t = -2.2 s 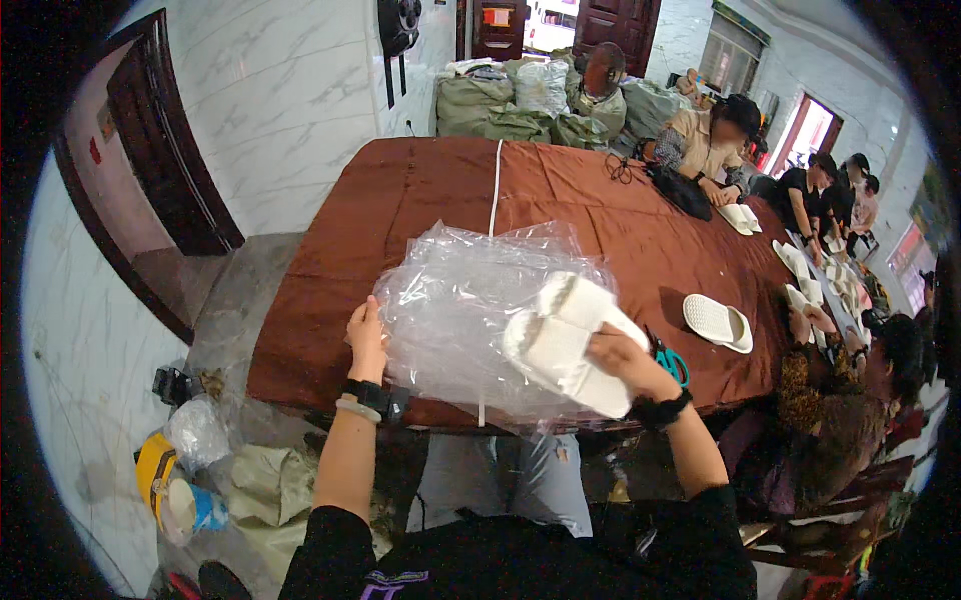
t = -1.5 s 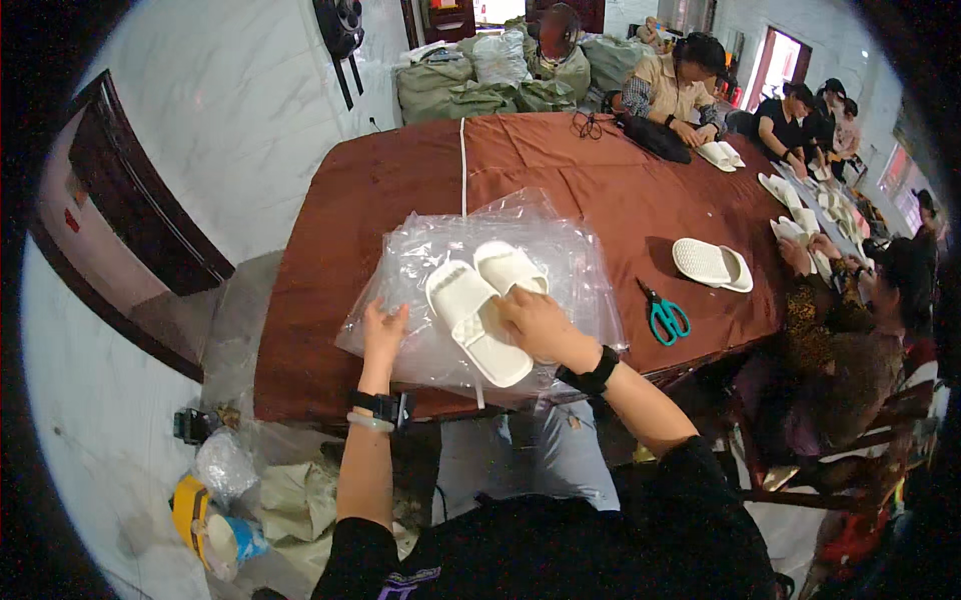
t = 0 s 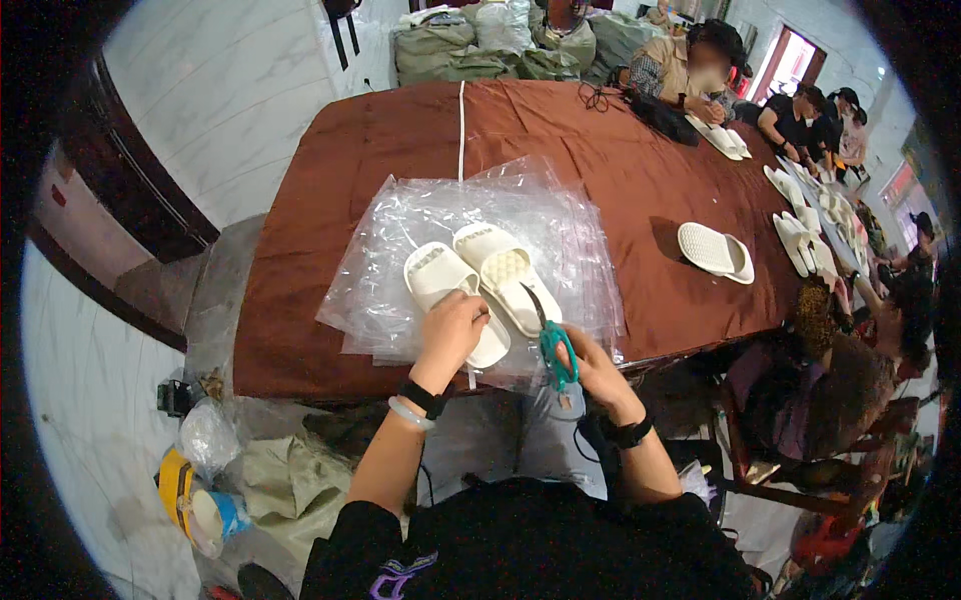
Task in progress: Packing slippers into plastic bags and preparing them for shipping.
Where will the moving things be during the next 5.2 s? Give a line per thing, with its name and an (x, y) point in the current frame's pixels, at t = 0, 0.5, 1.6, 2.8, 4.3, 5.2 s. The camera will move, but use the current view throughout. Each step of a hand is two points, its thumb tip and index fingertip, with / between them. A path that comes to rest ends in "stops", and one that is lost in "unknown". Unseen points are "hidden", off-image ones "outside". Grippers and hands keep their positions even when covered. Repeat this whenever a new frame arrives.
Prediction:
pair of white slippers: (482, 291) (478, 292) (481, 293) (478, 293) (700, 340) (738, 232)
teal-handled scissors: (553, 342) (543, 368) (629, 306) (659, 272) (659, 272) (639, 253)
left hand: (485, 318)/(480, 309) (478, 322)/(475, 316) (418, 473)/(424, 465) (442, 321)/(411, 279) (465, 354)/(454, 326) (478, 360)/(466, 324)
right hand: (549, 353)/(548, 327) (557, 346)/(525, 360) (622, 309)/(635, 284) (495, 249)/(486, 238) (704, 328)/(705, 315) (635, 255)/(643, 224)

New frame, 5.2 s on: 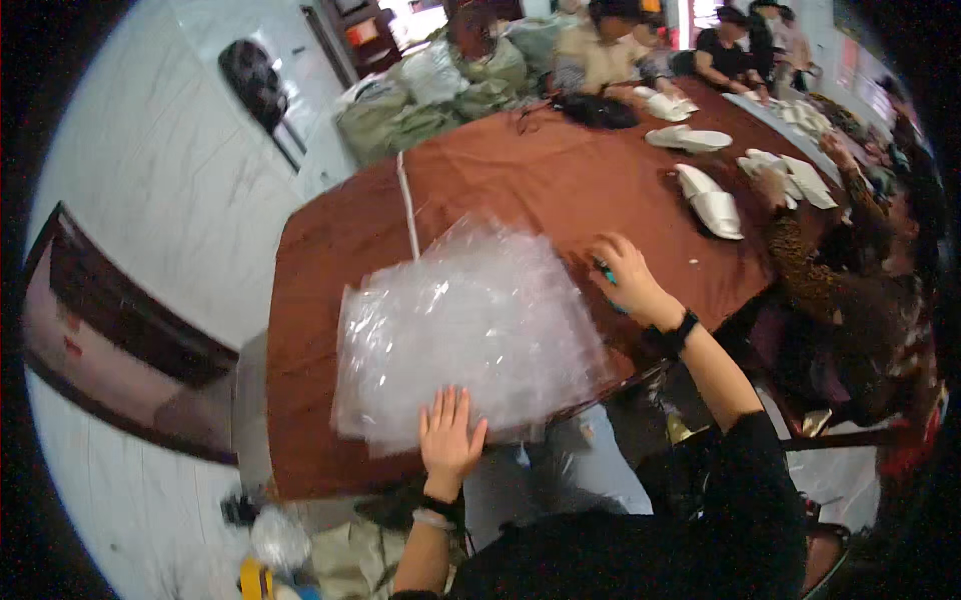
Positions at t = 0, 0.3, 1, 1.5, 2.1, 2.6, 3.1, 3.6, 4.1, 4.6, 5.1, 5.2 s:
pair of white slippers: hidden hidden hidden hidden hidden hidden hidden hidden hidden hidden (286, 532) (251, 503)
teal-handled scissors: (605, 271) (625, 280) stops
clear plastic bag: hidden hidden hidden hidden hidden hidden hidden hidden hidden (449, 582) (268, 523) (222, 472)
green woven sack: (353, 562) (353, 562) (353, 562) (353, 562) (353, 562) (411, 573) (411, 561) (417, 567) (419, 568) (397, 564) stops
left hand: (482, 421)/(462, 392) (508, 408)/(483, 376) (376, 397)/(362, 386) (415, 425)/(378, 389) (409, 517)/(420, 509) (450, 587)/(433, 586) (453, 582)/(453, 580) (492, 569)/(479, 561) (474, 543)/(471, 544) (431, 584)/(431, 583) (223, 566)/(217, 560) (175, 518)/(169, 508)
right hand: (604, 274)/(600, 240) (563, 324)/(567, 289) (576, 331)/(588, 294) (572, 354)/(570, 311) (589, 357)/(583, 323) (590, 357)/(584, 326) (557, 378)/(543, 349) (599, 385)/(584, 357) (576, 398)/(567, 364) (573, 389)/(555, 360) (569, 397)/(561, 363) (565, 408)/(558, 370)

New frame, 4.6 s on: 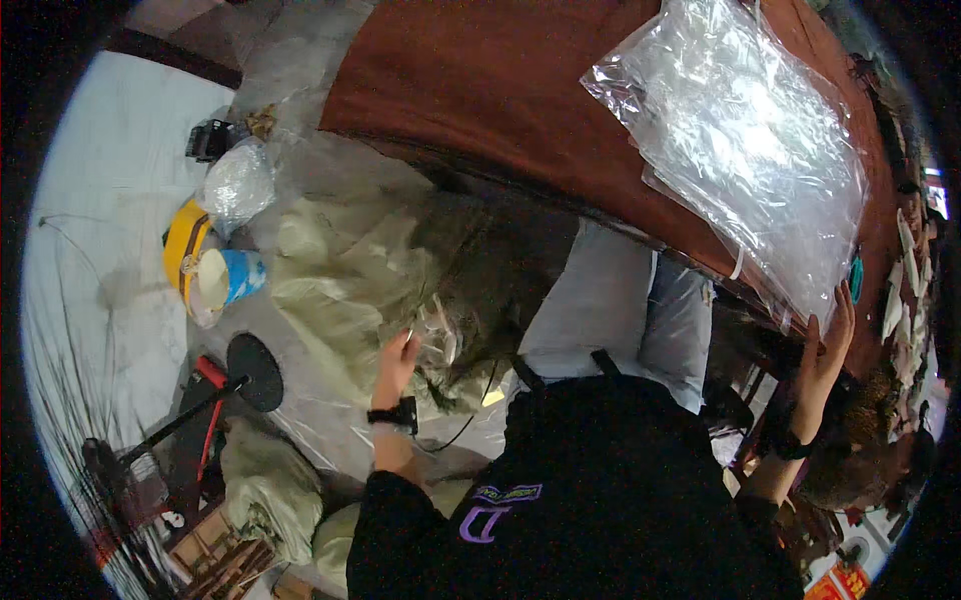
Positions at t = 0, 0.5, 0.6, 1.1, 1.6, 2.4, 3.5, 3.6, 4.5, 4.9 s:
pair of white slippers: hidden (313, 214) (284, 116) (941, 321) hidden hidden hidden hidden (867, 191) (841, 182)
clear plastic bag: (434, 336) (286, 186) outside (816, 211) (767, 162) (729, 131) (767, 166) (765, 165) (768, 165) (759, 155)
left hand: (420, 334)/(418, 331) (119, 334)/(107, 311) unknown
right hand: (822, 321)/(842, 292) (817, 325)/(841, 299) (812, 330)/(840, 305) (803, 328)/(838, 301) (847, 294)/(862, 288) (852, 241)/(852, 233) (836, 264)/(828, 262) (831, 262)/(822, 263) (786, 197)/(777, 171) (757, 160)/(743, 143)

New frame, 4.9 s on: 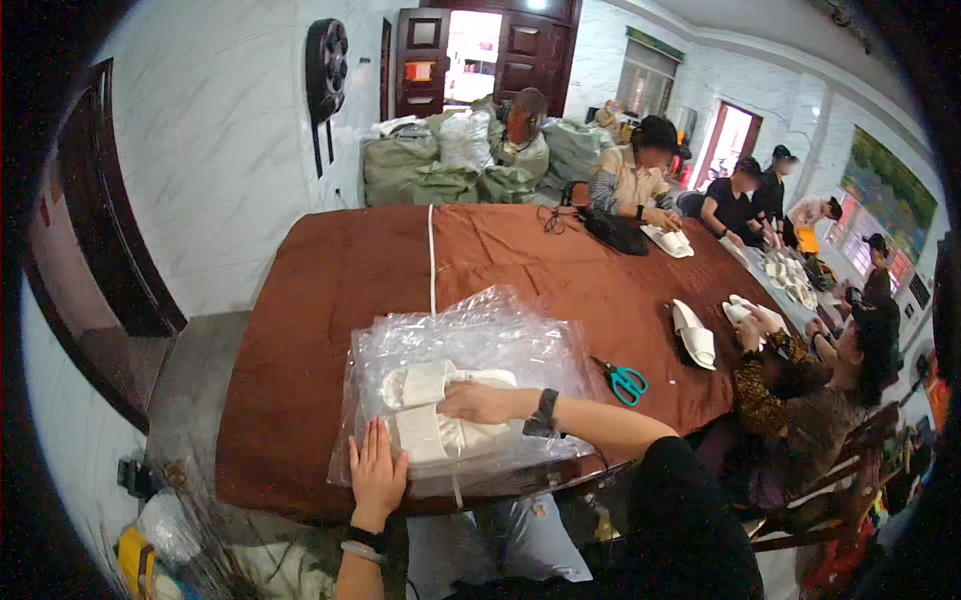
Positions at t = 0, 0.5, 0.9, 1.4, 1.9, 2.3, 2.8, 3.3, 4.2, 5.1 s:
pair of white slippers: (443, 411) (468, 424) (455, 421) (473, 435) (573, 377) (587, 350) (491, 403) (480, 404) (482, 417) (483, 417)
teal-handled scissors: (622, 381) (622, 381) (622, 381) (622, 381) (622, 381) (622, 381) (622, 381) (623, 396) (512, 468) (625, 395)
left hand: (403, 454)/(379, 424) (409, 456)/(386, 425) (380, 392)/(355, 372) (360, 371)/(368, 375) (362, 369)/(365, 370) (371, 366)/(348, 354) (403, 413)/(384, 382) (480, 423)/(477, 408) (465, 457)/(464, 451) (344, 566)/(340, 563)
right hand: (451, 417)/(440, 413) (480, 417)/(469, 416) (479, 426)/(466, 423) (493, 451)/(477, 446) (595, 392)/(584, 385) (617, 364)/(605, 364) (542, 401)/(530, 386) (628, 405)/(639, 382) (507, 473)/(494, 468) (586, 408)/(590, 380)

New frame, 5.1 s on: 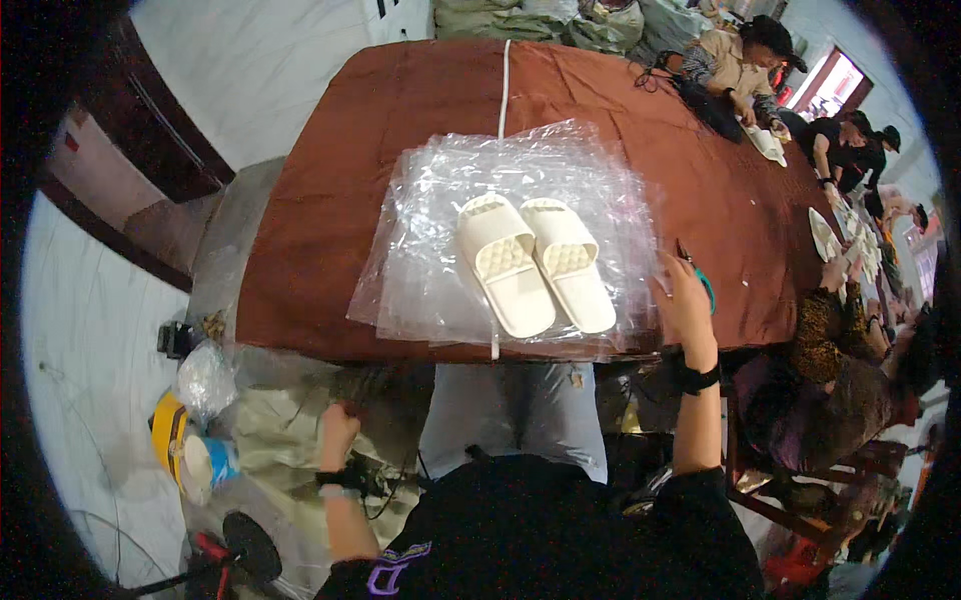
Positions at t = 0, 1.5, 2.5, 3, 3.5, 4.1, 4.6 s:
pair of white slippers: (536, 264) (514, 294) (758, 227) stops
green woven sack: (308, 450) (308, 450) (308, 450) (308, 450) (342, 455) stops
left hand: (361, 418)/(357, 413) (457, 264)/(444, 228) (488, 326)/(483, 296) (402, 402)/(415, 408) (387, 462)/(383, 459) (292, 431)/(285, 426) (322, 432)/(318, 426)
right hand: (651, 279)/(661, 249) (548, 304)/(539, 298) (713, 223)/(713, 201) (590, 308)/(589, 273) (597, 304)/(596, 271) stops

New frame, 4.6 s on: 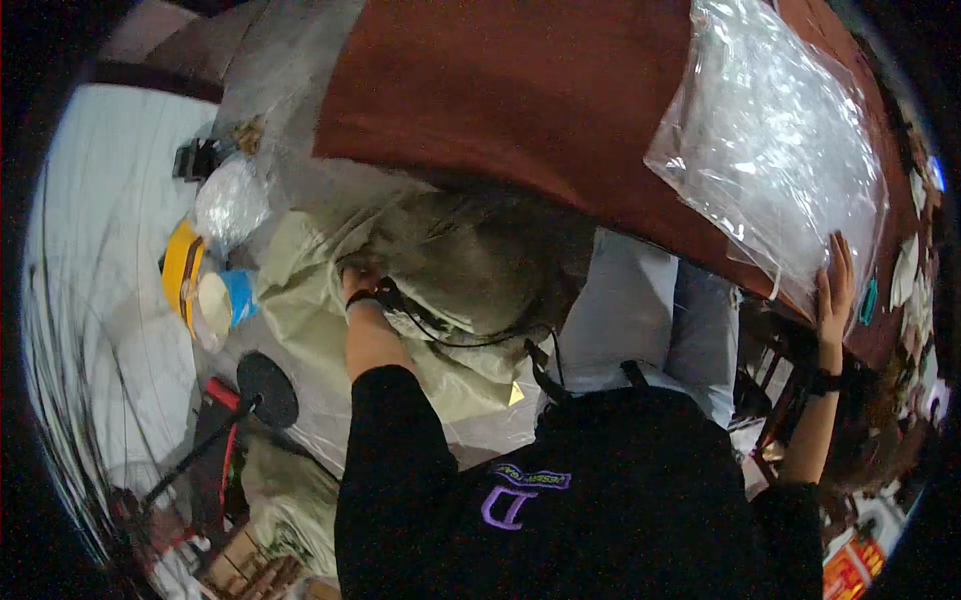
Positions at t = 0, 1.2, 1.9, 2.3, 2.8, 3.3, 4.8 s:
pair of white slippers: hidden (432, 376) (829, 178) (822, 181) (815, 179) (786, 156) (848, 252)
clear plastic bag: hidden (452, 397) (799, 163) (799, 177) (821, 201) (797, 175) (814, 203)
green woven sack: (413, 300) (461, 417) stops
left hand: (383, 266)/(378, 257) (368, 464)/(346, 422) (768, 154)/(755, 127) (778, 223)/(780, 210) (694, 132)/(710, 99) (666, 135)/(686, 113) (749, 251)/(770, 206)
right hand: (825, 270)/(835, 238) (812, 265)/(826, 234) (818, 269)/(832, 250) (842, 260)/(844, 235) (881, 268)/(851, 214) (788, 173)/(780, 151) (854, 265)/(851, 241)

